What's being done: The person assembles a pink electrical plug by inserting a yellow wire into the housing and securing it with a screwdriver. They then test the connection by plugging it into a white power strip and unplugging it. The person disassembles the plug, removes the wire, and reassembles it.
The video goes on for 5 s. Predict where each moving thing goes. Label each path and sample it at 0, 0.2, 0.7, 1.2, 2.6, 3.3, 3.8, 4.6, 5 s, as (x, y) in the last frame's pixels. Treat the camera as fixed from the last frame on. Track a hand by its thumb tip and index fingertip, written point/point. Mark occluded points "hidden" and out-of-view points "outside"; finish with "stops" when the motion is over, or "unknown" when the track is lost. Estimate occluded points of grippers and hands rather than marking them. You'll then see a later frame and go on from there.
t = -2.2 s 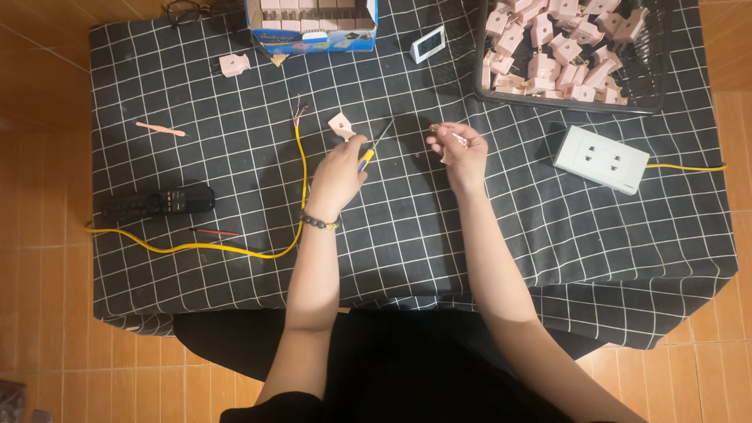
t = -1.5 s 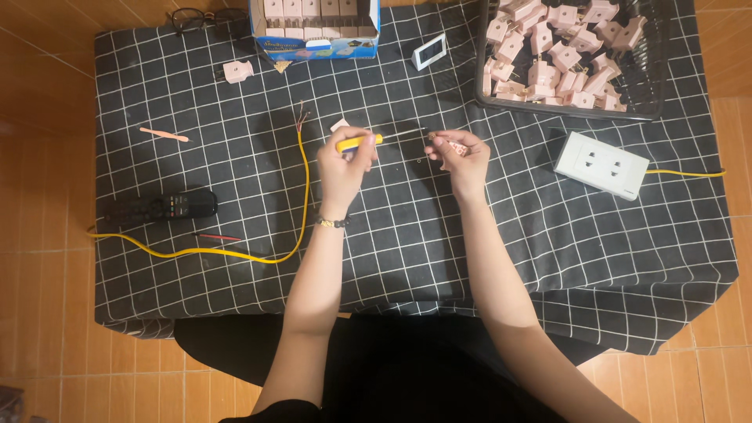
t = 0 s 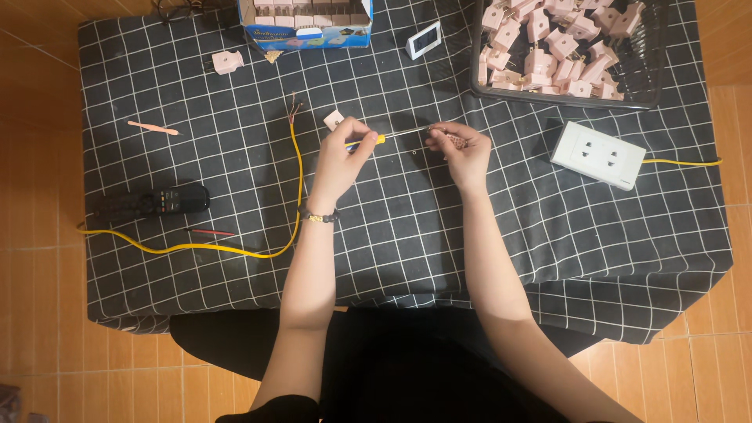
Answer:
left hand: (376, 131)/(370, 134) (370, 132)/(366, 136) (376, 134)/(372, 133) (375, 133)/(372, 131) (371, 132)/(372, 112) (372, 134)/(372, 113) (378, 141)/(377, 109) (375, 135)/(373, 112) (369, 132)/(362, 116)

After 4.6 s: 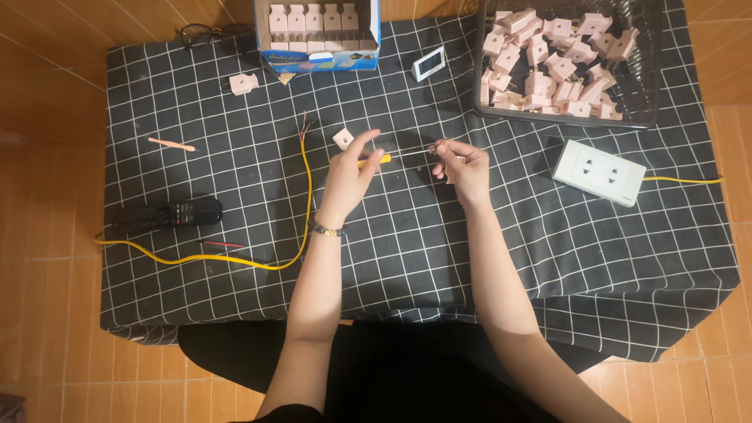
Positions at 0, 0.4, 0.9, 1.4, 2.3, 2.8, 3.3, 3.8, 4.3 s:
yellow-handled screwdriver: (385, 157) (382, 151) (385, 160) (387, 157) (381, 161) (377, 147) (371, 144) stops
pink plug base housing: (456, 166) (459, 166) (453, 173) (453, 172) (453, 167) (456, 167) (434, 184) (427, 192) (421, 170)
metal plug pin: (432, 148) (445, 143) (436, 149) (432, 149) (427, 155) (437, 144) (415, 159) (407, 175) (388, 150)
left hand: (381, 153)/(379, 131) (375, 150)/(369, 135) (375, 149)/(368, 151) (378, 151)/(369, 154) (374, 151)/(374, 158) (373, 144)/(375, 144) (395, 156)/(397, 142) (406, 171)/(413, 165) (380, 149)/(382, 145)
right hand: (437, 145)/(436, 142) (448, 142)/(443, 139) (442, 146)/(440, 141) (441, 146)/(439, 142) (430, 152)/(430, 148) (442, 142)/(441, 138) (423, 157)/(416, 155) (409, 169)/(403, 169) (419, 185)/(422, 131)

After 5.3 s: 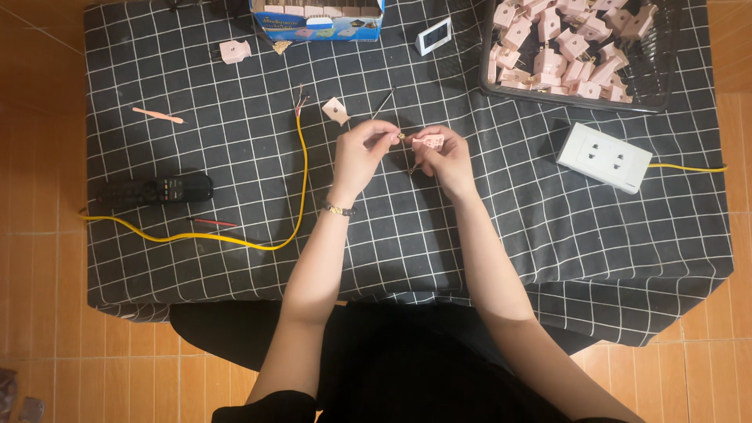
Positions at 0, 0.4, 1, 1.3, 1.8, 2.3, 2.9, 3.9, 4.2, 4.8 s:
pink plug base housing: (430, 141) (432, 146) (431, 136) (432, 131) (417, 140) (417, 142) (438, 130) (448, 126) (440, 130) (426, 136)
metal plug pin: (399, 137) (407, 141) (407, 134) (410, 138) (405, 137) (405, 139) hidden (441, 115) (431, 118) (414, 125)
metal plug pin: (414, 169) (414, 169) (414, 169) (414, 169) (414, 169) (414, 169) (414, 169) (409, 149) (408, 143) (403, 134)
left hand: (394, 136)/(398, 130) (399, 137)/(403, 131) (399, 138)/(407, 134) (403, 139)/(407, 133) (401, 136)/(405, 132) (399, 138)/(408, 137) (400, 140)/(406, 128) (409, 164)/(411, 162) (405, 146)/(413, 129) (397, 136)/(401, 127)
right hand: (411, 143)/(413, 134) (407, 146)/(412, 135) (435, 125)/(420, 124) (440, 124)/(431, 120) (415, 141)/(414, 124) (408, 143)/(409, 128) (437, 125)/(436, 118) (451, 119)/(449, 113) (440, 123)/(440, 116) (420, 140)/(424, 121)

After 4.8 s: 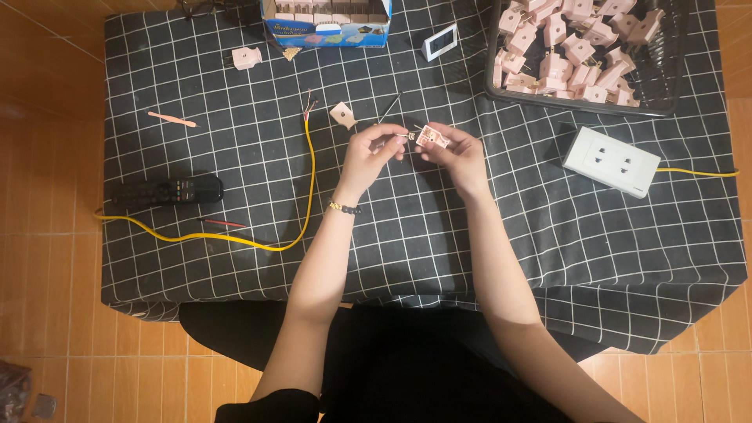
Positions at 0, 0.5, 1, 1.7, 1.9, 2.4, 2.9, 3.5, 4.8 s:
pink plug base housing: (431, 139) (426, 142) (428, 143) (441, 134) (434, 134) (423, 137) (423, 135) (421, 133) (459, 119)
pink plug cover: (342, 115) (342, 115) (342, 115) (344, 117) (344, 116) (419, 134) (421, 133) (421, 135) (459, 121)
metal plug pin: (419, 128) (412, 133) (414, 135) (435, 119) (429, 118) hidden hidden (423, 117) (462, 104)
metal plug pin: (408, 136) (411, 143) (413, 146) (427, 125) (422, 123) hidden hidden (414, 117) (453, 103)
left hand: (402, 139)/(406, 130) (409, 142)/(414, 136) (409, 145)/(415, 141) (352, 126)/(343, 106) (351, 128)/(341, 107) (422, 152)/(417, 121) (420, 154)/(419, 126) (418, 145)/(412, 118) (427, 158)/(423, 155)
right hand: (425, 143)/(429, 124) (415, 153)/(421, 129) (418, 147)/(420, 130) (454, 127)/(441, 122) (448, 133)/(437, 121) (433, 139)/(428, 121) (423, 141)/(425, 121) (416, 145)/(426, 119) (455, 126)/(458, 119)

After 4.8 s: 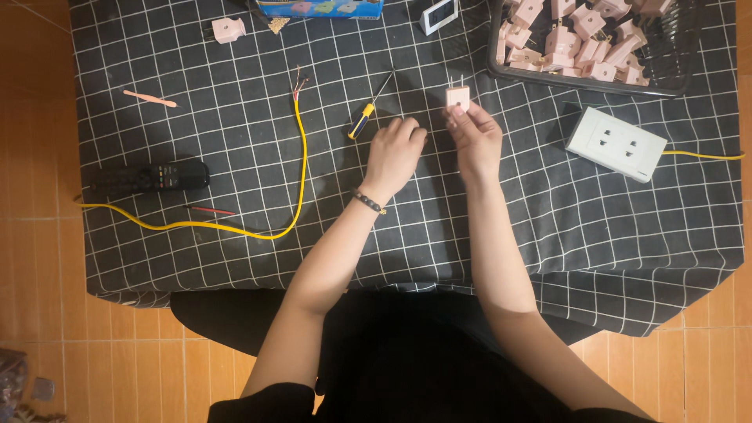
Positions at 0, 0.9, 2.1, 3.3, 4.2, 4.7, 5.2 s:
yellow-handled screwdriver: (370, 107) (370, 107) (395, 112) (406, 125) (420, 122) (429, 120) hidden
pink plug base housing: (458, 99) (420, 117) (454, 100) (448, 104) (440, 112) stops
pink plug cover: (458, 101) (420, 119) (455, 101) (444, 105) (437, 113) stops
metal plug pin: (462, 82) (421, 98) hidden (449, 86) hidden hidden hidden
metal plug pin: (452, 82) (412, 101) hidden (441, 86) hidden hidden hidden
left hand: (424, 141)/(420, 138) (405, 115)/(416, 116) (393, 118)/(387, 106) (408, 132)/(404, 125) (436, 120)/(441, 98) (438, 125)/(443, 106) (427, 112)/(439, 91)
right hand: (455, 107)/(457, 99) (416, 127)/(419, 111) (446, 106)/(447, 100) (435, 112)/(447, 103) (426, 120)/(436, 112) stops

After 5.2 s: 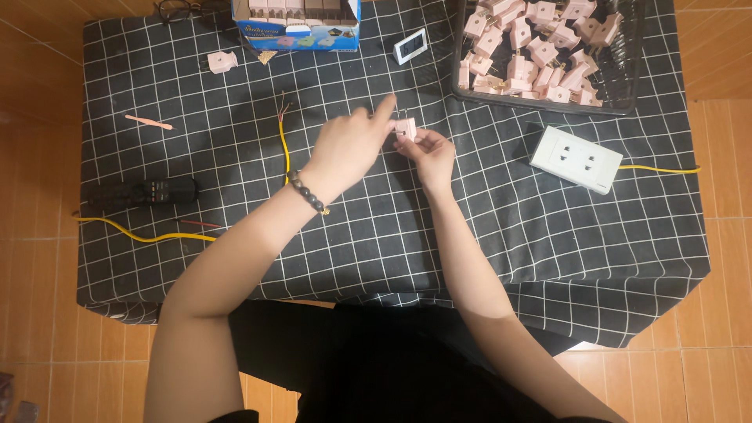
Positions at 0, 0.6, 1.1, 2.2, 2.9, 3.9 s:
yellow-handled screwdriver: hidden hidden hidden (385, 132) (358, 153) (361, 160)
pink plug base housing: (407, 129) (408, 129) (410, 125) (411, 126) (420, 122) (392, 139)
pink plug cover: (403, 130) (405, 130) (408, 127) (407, 127) (417, 122) (391, 140)
blue cardboard box of plugs: (296, 22) (296, 22) (296, 22) (296, 22) (296, 22) (300, 4)
left hand: (389, 131)/(399, 113) (407, 132)/(391, 111) (400, 135)/(401, 119) (387, 131)/(375, 139) (362, 155)/(361, 149) (311, 58)/(311, 52)
right hand: (398, 136)/(405, 130) (399, 136)/(406, 130) (403, 132)/(407, 127) (401, 133)/(409, 126) (416, 126)/(423, 119) (388, 145)/(397, 137)

